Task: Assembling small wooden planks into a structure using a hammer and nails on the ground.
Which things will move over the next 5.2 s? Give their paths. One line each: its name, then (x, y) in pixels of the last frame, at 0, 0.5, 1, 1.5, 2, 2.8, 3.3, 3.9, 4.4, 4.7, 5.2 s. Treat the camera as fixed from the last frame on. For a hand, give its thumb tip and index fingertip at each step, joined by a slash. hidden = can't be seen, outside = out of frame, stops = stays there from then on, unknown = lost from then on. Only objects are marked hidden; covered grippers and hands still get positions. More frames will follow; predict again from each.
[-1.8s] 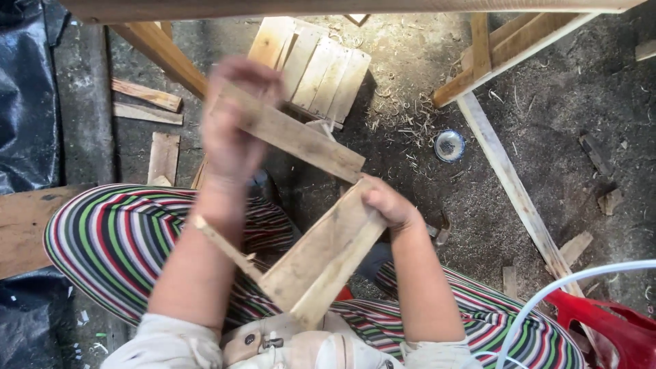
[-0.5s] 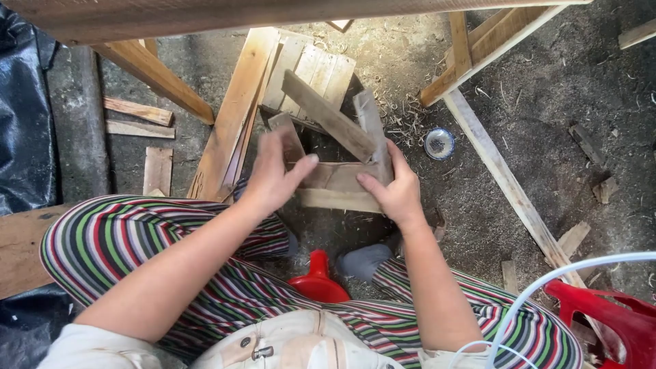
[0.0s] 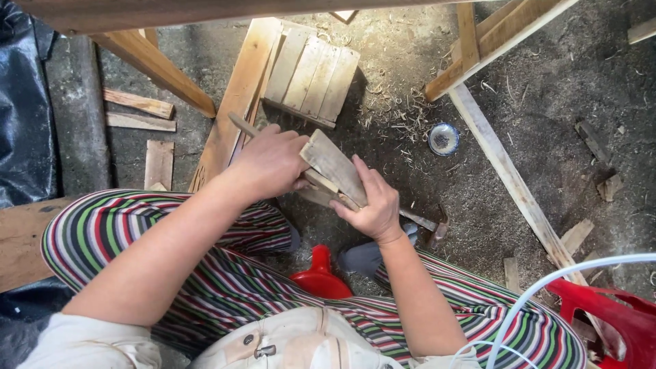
partly built wooden crate frame: (328, 193) (319, 202) (314, 217) (306, 224) (304, 221) (300, 226) (306, 236) (313, 224) (317, 229) (316, 224) (310, 225)
short wooden slat: (284, 154) (280, 163) (291, 152) (287, 161) (286, 165) (288, 169) (299, 186) (303, 187) (297, 182) (310, 170) (283, 164)
left hand: (306, 182)/(292, 168) (302, 187)/(294, 174) (308, 166)/(314, 143) (297, 168)/(298, 152) (293, 179)/(298, 157) (299, 177)/(296, 163) (300, 207)/(297, 190) (307, 210)/(300, 202) (302, 201)/(301, 183) (304, 193)/(300, 164) (276, 175)/(267, 161)
right hand: (326, 202)/(354, 155) (331, 206)/(353, 157) (339, 206)/(357, 158) (334, 210)/(350, 168) (330, 210)/(350, 172) (331, 209)/(346, 176) (335, 217)/(348, 182) (340, 213)/(355, 173) (339, 212)/(354, 171) (352, 204)/(361, 167) (342, 207)/(350, 165)

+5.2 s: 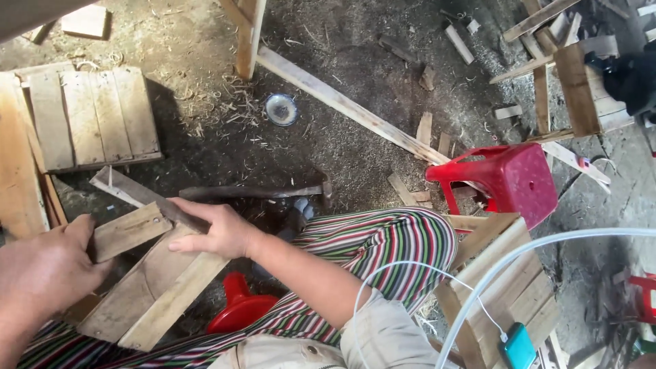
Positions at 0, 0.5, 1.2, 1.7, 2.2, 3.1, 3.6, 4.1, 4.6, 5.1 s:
partly built wooden crate frame: (154, 289) (162, 282) (158, 273) (151, 266) (157, 266) (159, 272) (152, 271) (161, 277) (168, 285) (151, 295)
short wooden slat: (102, 242) (109, 262) (121, 253) (126, 246) (140, 241) (154, 235) (151, 235) (166, 231) (179, 238) (173, 248)
claw hammer with wooden handle: (260, 192) (260, 192) (260, 192) (273, 199) (287, 152) (144, 346) (143, 351) (160, 336) (166, 331) (174, 327)
left hand: (102, 257)/(77, 251) (119, 291)/(117, 270) (137, 263)/(119, 243) (134, 247)/(118, 251) (148, 256)/(136, 248) (157, 255)/(148, 239) (154, 259)/(145, 239) (166, 256)/(155, 245) (183, 261)/(175, 250) (174, 269)/(158, 257)
right hand: (179, 250)/(171, 203) (179, 254)/(169, 199) (181, 247)/(168, 195) (280, 214)/(286, 193) (286, 176)/(296, 157) (139, 306)/(145, 291) (143, 323)/(152, 312) (155, 322)/(163, 311) (173, 323)/(165, 315) (193, 329)/(161, 324)

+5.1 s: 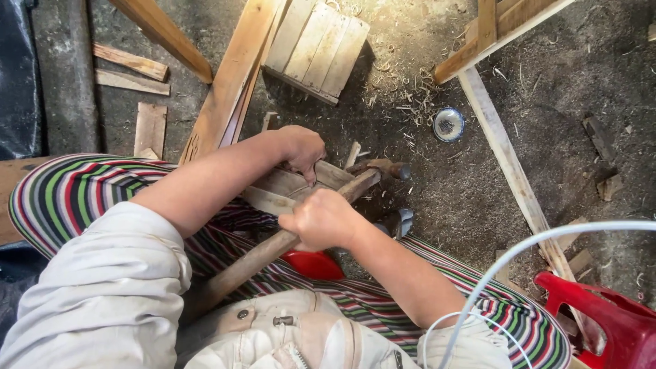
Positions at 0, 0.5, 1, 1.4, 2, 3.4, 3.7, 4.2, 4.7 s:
partly built wooden crate frame: (282, 193) (281, 195) (282, 197) (297, 192) (312, 181) (314, 179) (316, 175) (325, 159) (327, 157)
short wooden slat: (318, 169) (311, 170) (308, 185) (312, 145) (337, 144) (342, 143) (346, 138) (349, 117) (352, 117)
claw hammer with wooden handle: (297, 232) (288, 231) (315, 171) (314, 156) (387, 148) (386, 148) (394, 147) (455, 133) (418, 161)
left hand: (309, 186)/(302, 168) (301, 184)/(302, 165) (269, 151)/(255, 146) (306, 157)/(288, 148) (312, 138)/(290, 145) (314, 129)/(295, 136) (314, 128)/(300, 132) (315, 113)/(307, 111) (319, 104)/(301, 113)
right hand: (298, 241)/(284, 221) (294, 236)/(281, 212) (311, 190)/(312, 179) (314, 173)/(327, 164) (363, 162)/(387, 165) (363, 166)/(387, 167) (368, 166)/(393, 167) (420, 143)/(428, 155) (390, 163)/(406, 159)

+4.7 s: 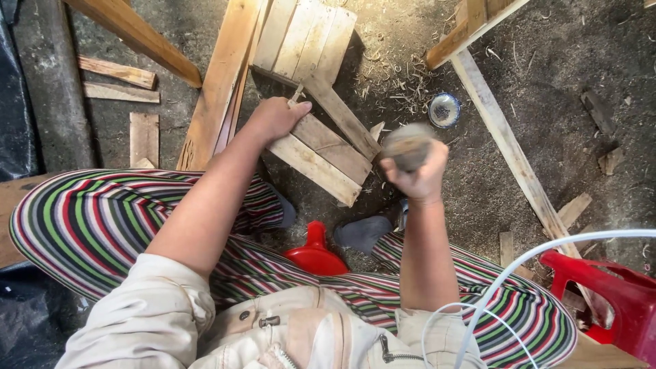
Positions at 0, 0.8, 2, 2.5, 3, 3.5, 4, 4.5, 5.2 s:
partly built wooden crate frame: (320, 159) (310, 191) (326, 116) (328, 125) (313, 132) (302, 135) stops
short wooden slat: (342, 117) (329, 129) (360, 103) (342, 160) (350, 190) (350, 190) (353, 189) (303, 98) (307, 100)
claw hammer with wooden handle: (408, 156) (330, 171) (359, 138) (351, 169) (405, 186) (484, 167) (463, 177) (433, 191) (374, 154)
left hand: (308, 107)/(291, 117) (306, 121)/(290, 126) (315, 125)/(299, 133) (319, 127)/(297, 134) (297, 131)/(280, 135) (346, 184)/(342, 173) (343, 195)/(339, 175) (290, 116)/(286, 98) (290, 106)/(291, 102)
right hand: (379, 161)/(395, 155) (328, 187)/(341, 173) (338, 152)/(348, 159) (321, 180)/(328, 183) (361, 191)/(370, 198) (451, 148)/(460, 156) (444, 182)/(455, 162) (430, 175)/(430, 166) (360, 158)/(370, 153)

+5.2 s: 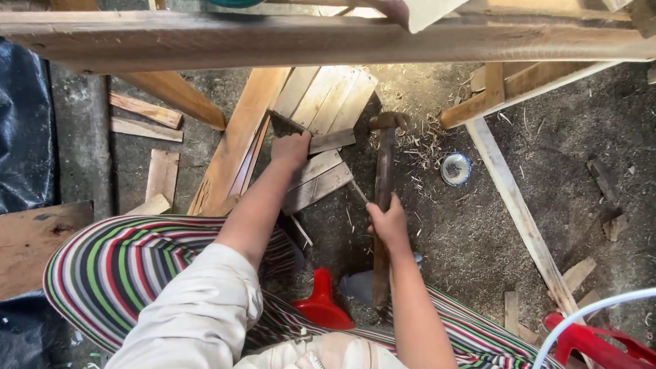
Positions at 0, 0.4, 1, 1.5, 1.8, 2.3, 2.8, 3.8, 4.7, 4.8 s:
short wooden slat: (319, 144) (319, 145) (318, 144) (318, 142) (345, 145) (383, 189) (382, 196) (358, 179) (327, 171) (313, 171)
claw hammer with wooden handle: (383, 203) (375, 205) (373, 199) (377, 199) (407, 208) (403, 227) stops
left hand: (302, 148)/(303, 143) (301, 144)/(305, 142) (304, 145)/(304, 142) (304, 149)/(303, 144) (335, 171)/(342, 168) (374, 209)/(367, 215) (375, 213)/(369, 216) (358, 206)/(352, 207) (324, 178)/(321, 177) (313, 164)/(313, 169)
right hand: (368, 206)/(379, 201) (363, 203)/(368, 206) (361, 200)/(371, 199) (366, 199)/(377, 202) (400, 213)/(413, 211) (416, 174)/(421, 181) (413, 179)/(414, 195) (396, 177)/(389, 190) (414, 191)/(416, 188) (395, 195)/(398, 191)

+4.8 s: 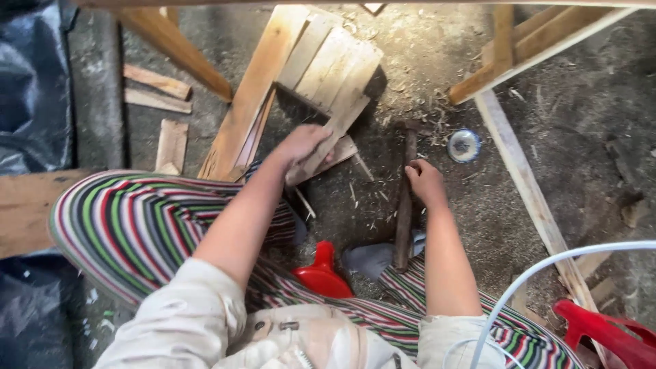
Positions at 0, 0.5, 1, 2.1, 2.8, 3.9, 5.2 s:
partly built wooden crate frame: (326, 158) (326, 158) (326, 158) (333, 151) (365, 162) (360, 130) (386, 142)
short wooden slat: (328, 138) (243, 121) outside hidden hidden hidden hidden
left hand: (328, 131)/(328, 139) (236, 115)/(221, 112) outside (327, 149)/(308, 140) (372, 154)/(372, 150) (357, 114)/(355, 110) (392, 152)/(388, 135)
right hand: (409, 170)/(412, 167) (371, 193)/(376, 186) (366, 202)/(366, 200) (332, 176)/(343, 175) (377, 146)/(381, 151) (394, 157)/(396, 140) (413, 154)/(409, 139)

